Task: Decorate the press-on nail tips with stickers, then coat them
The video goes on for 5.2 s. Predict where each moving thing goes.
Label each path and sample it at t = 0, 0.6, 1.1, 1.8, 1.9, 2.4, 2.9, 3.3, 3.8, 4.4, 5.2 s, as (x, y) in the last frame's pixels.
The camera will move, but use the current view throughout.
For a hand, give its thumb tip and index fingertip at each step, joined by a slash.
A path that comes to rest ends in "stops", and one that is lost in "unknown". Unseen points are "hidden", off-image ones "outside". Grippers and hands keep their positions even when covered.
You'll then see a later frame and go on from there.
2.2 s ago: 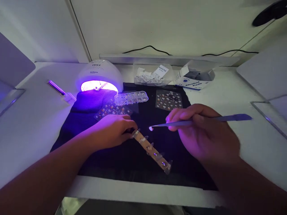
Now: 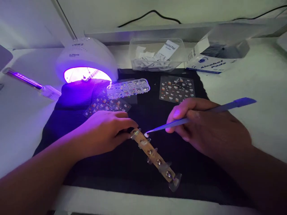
purple tweezers: (202, 115) (213, 129) (204, 128) (203, 129) (202, 129) (202, 129) (202, 129) (205, 129) (206, 127) (213, 119) (223, 118)
small white sticker: (146, 135) (150, 145) (145, 143) (145, 143) (145, 143) (145, 143) (145, 143) hidden hidden hidden hidden
left hand: (128, 130)/(137, 130) (128, 132)/(138, 129) (128, 130)/(137, 130) (129, 130)/(138, 129) (128, 130)/(137, 130) (127, 131)/(137, 130) (124, 129)/(134, 128) (133, 150)/(150, 155) (141, 147)/(151, 149) (142, 147)/(152, 150) (136, 141)/(149, 148)
right hand: (176, 112)/(178, 117) (188, 123)/(182, 130) (184, 126)/(173, 134) (184, 128)/(172, 137) (182, 128)/(171, 137) (179, 125)/(169, 134) (179, 125)/(171, 136) (180, 128)/(172, 139) (180, 122)/(175, 133) (192, 110)/(192, 118) (214, 107)/(203, 114)

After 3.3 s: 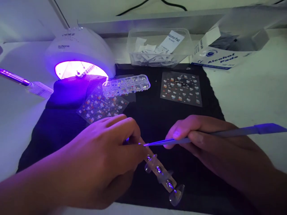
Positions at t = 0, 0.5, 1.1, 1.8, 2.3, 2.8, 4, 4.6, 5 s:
purple tweezers: (216, 135) (218, 133) (229, 124) (243, 123) (246, 123) (254, 119) hidden hidden hidden
clear cartoon sticker sheet: (102, 106) (102, 106) (102, 106) (102, 106) (108, 110) (115, 104) (140, 159) (137, 185) (148, 185)
left hand: (129, 156)/(147, 162) (137, 153)/(149, 155) (138, 153)/(150, 156) (132, 146)/(147, 154) (94, 93)/(96, 84) (109, 107)/(99, 83) (131, 161)/(136, 86) (137, 163)/(152, 164) (139, 160)/(147, 166)
right hand: (185, 133)/(174, 145) (184, 125)/(177, 137) (201, 112)/(201, 121) (232, 108)/(215, 117) (249, 109)/(223, 117) (219, 102)/(202, 84) unknown

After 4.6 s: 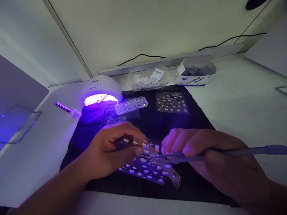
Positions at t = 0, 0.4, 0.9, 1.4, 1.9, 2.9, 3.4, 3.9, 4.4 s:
purple tweezers: (220, 154) (220, 144) (216, 159) (209, 160) (206, 158) (207, 164) (205, 162) (204, 163) (202, 161)
clear cartoon sticker sheet: (144, 161) (151, 161) (155, 159) (158, 159) (160, 160) (162, 163) (163, 164) (162, 164) (159, 146)
left hand: (143, 149)/(148, 141) (144, 148)/(147, 146) (144, 151)/(151, 149) (143, 151)/(152, 152) (143, 152)/(152, 154) (144, 156)/(154, 160) (141, 157)/(155, 165) (147, 162)/(161, 155) (144, 141)/(147, 126)
right hand: (208, 158)/(187, 156) (217, 138)/(197, 145) (195, 149)/(196, 152) (186, 152)/(186, 153) (191, 160)/(187, 159) (196, 166)/(194, 164) (200, 166)/(196, 164) (222, 162)/(204, 164) (216, 157)/(203, 157)

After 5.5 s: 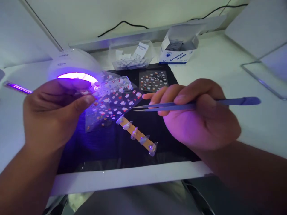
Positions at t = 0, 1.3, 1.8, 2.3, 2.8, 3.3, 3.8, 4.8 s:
purple tweezers: (197, 105) (175, 124) (173, 126) (174, 130) (172, 130) (170, 127) (182, 114) (205, 87)
clear cartoon sticker sheet: (112, 100) (146, 126) (147, 133) (148, 133) (148, 133) (143, 137) (139, 140) (100, 97)
left hand: (99, 94)/(88, 80) (129, 125)/(129, 124) (132, 129)/(133, 128) (133, 131)/(133, 130) (132, 131)/(131, 129) (130, 131)/(132, 128) (128, 130)/(130, 111) (119, 126)/(135, 110)
right hand: (201, 92)/(178, 103) (182, 132)/(177, 128) (176, 135)/(169, 135) (174, 135)/(168, 135) (180, 138)/(172, 134) (169, 133)/(163, 136) unknown

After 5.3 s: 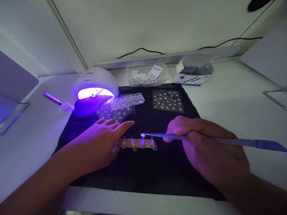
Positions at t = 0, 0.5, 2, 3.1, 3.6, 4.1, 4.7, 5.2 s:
purple tweezers: (215, 140) (222, 146) (191, 142) (203, 168) (201, 163) (197, 162) stops
wooden nail tip holder: (136, 143) (136, 144) (140, 144) (136, 144) (139, 144) (143, 144) stops
small white sticker: (143, 135) (155, 141) (150, 141) (152, 146) hidden hidden hidden hidden
left hand: (116, 143)/(133, 122) (138, 150)/(145, 135) (139, 148)/(143, 143) (132, 143)/(137, 138) (134, 145)/(140, 143) (134, 147)/(142, 146) (134, 148)/(140, 148) (135, 148)/(142, 149)
right hand: (183, 127)/(175, 132) (201, 130)/(194, 140) (172, 133)/(168, 141) (179, 147)/(174, 151) (176, 145)/(172, 150) (174, 143)/(171, 149) stops

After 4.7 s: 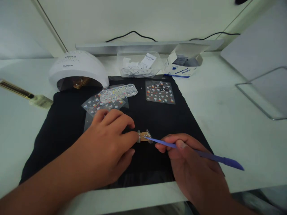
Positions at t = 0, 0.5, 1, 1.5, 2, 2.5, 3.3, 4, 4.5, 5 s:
purple tweezers: (196, 152) (195, 152) (196, 152) (197, 152) (203, 149) (205, 146) (207, 147) (208, 136) (209, 138) (211, 140)
wooden nail tip holder: (139, 137) (139, 137) (139, 137) (141, 136) (140, 137) (139, 138) (139, 137) (133, 135) stops
left hand: (130, 142)/(136, 142) (131, 143)/(137, 143) (132, 142)/(141, 141) (131, 143)/(146, 139) (130, 145)/(148, 140) (130, 132)/(142, 138) (131, 132)/(145, 140) (82, 101)/(80, 97) unknown
right hand: (173, 133)/(167, 140) (173, 134)/(167, 142) (173, 134)/(167, 142) (177, 134)/(168, 143) (192, 133)/(181, 139) (196, 132)/(183, 137) (199, 131)/(186, 136) (200, 124)/(188, 125) unknown

